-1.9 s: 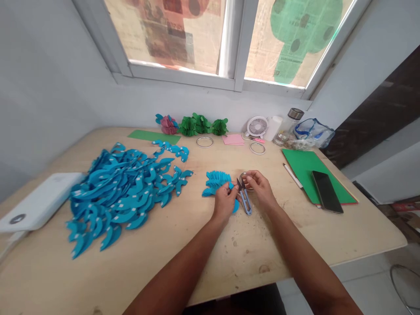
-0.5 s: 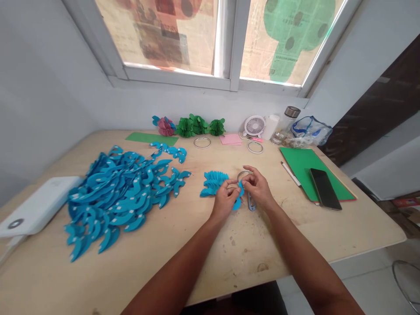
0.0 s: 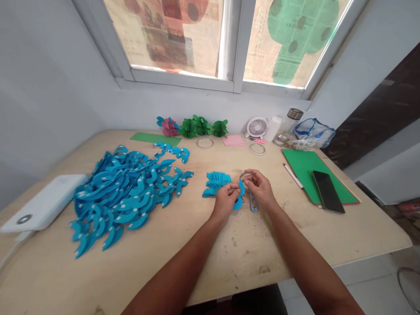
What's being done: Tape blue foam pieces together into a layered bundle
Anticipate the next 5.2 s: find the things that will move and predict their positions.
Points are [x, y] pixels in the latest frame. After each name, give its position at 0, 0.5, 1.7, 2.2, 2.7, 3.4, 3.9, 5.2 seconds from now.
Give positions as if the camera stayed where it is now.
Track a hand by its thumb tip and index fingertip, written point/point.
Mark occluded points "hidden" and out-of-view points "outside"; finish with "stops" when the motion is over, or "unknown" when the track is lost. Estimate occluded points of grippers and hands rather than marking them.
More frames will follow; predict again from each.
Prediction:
right hand: [245, 182]/[245, 173] [242, 183]/[241, 184] [240, 186]/[238, 188] [239, 187]/[235, 188] [240, 186]/[237, 188] [245, 182]/[241, 183] [242, 182]/[244, 186] [255, 189]/[253, 178]

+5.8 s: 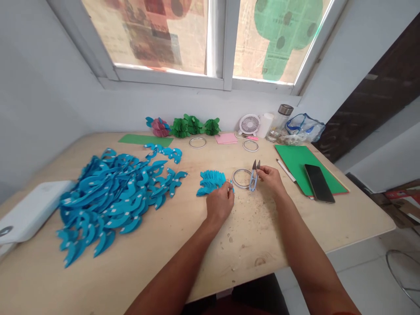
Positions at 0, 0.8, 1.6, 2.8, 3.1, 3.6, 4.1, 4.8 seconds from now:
thread snips with pale blue handles: [254, 177] [270, 172] [268, 165] [259, 167] [258, 167] [257, 166] stops
thin white tape roll: [243, 179] [246, 178] [242, 170] [246, 169] [246, 170] [246, 172] stops
left hand: [230, 191]/[233, 189] [247, 187]/[249, 189] [244, 180]/[248, 171] stops
right hand: [256, 171]/[254, 171] [268, 163]/[267, 164] [257, 167]/[257, 168] [257, 165]/[251, 175] [256, 166]/[250, 176] [256, 166]/[252, 177] [255, 167]/[252, 177] [252, 169]/[250, 177]

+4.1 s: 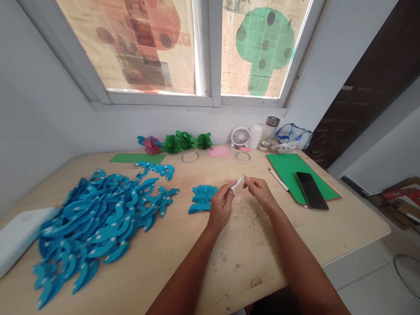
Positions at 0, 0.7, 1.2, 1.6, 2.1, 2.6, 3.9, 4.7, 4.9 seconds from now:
thread snips with pale blue handles: [247, 179] [245, 180] [247, 182] [246, 183] [245, 183] stops
right hand: [245, 179]/[244, 190] [243, 181]/[242, 189] [241, 183]/[244, 191] [240, 183]/[243, 191] [239, 184]/[242, 191] [238, 186]/[240, 191] stops

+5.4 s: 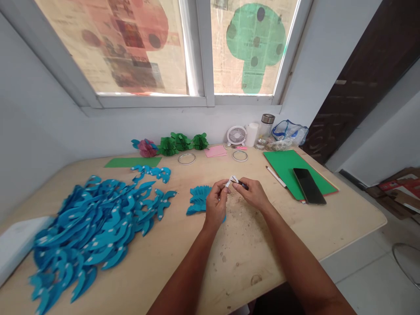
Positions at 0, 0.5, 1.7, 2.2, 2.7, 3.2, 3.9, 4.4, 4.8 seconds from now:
thread snips with pale blue handles: [241, 184] [241, 185] [250, 177] [242, 184] [227, 198] stops
thin white tape roll: [227, 186] [228, 186] [234, 183] [238, 189] stops
left hand: [227, 189]/[228, 181] [228, 189]/[229, 181] [245, 190]/[249, 183] [227, 191]/[228, 185] [218, 194]/[218, 192] [214, 195]/[214, 196] [218, 200]/[216, 189] [220, 202]/[219, 190] [220, 202]/[220, 189]
right hand: [234, 186]/[239, 193] [234, 186]/[241, 195] [243, 178]/[249, 181] [236, 184]/[242, 186] [223, 200]/[229, 197] [220, 202]/[229, 199] [224, 199]/[229, 195] stops

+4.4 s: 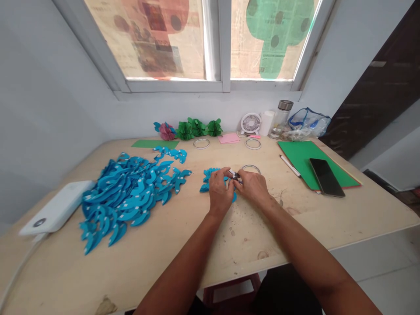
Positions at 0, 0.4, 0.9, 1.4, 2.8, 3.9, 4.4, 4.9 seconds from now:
thread snips with pale blue handles: [236, 178] [237, 177] [253, 169] [259, 171] [270, 186] stops
left hand: [230, 182]/[231, 170] [231, 182]/[231, 170] [228, 181]/[227, 168] [226, 180]/[221, 168] [227, 178]/[222, 166] [229, 189]/[234, 173] [226, 192]/[231, 177] [227, 190]/[232, 172]
right hand: [236, 181]/[239, 179] [236, 181]/[238, 179] [249, 172]/[253, 171] [259, 175]/[261, 173] [239, 177]/[240, 179] [242, 174]/[242, 176] [240, 176]/[241, 178] [239, 177]/[240, 180]

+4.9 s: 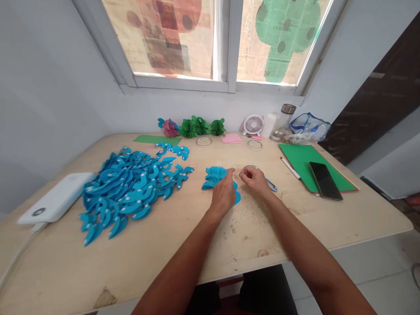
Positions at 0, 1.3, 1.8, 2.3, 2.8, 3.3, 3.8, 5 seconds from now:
curved blue foam piece: [236, 194] [237, 180] [236, 178] [234, 177] [234, 176] [232, 178] [231, 178] [229, 176]
left hand: [229, 188]/[234, 171] [234, 180]/[229, 166] [236, 178]/[228, 165] [233, 176]/[227, 164] stops
right hand: [241, 176]/[242, 179] [240, 172]/[241, 174] [238, 174]/[239, 175] [238, 176]/[236, 176] [239, 176]/[236, 178] [237, 178]/[235, 180] [237, 178]/[235, 180] [236, 179]/[232, 177]

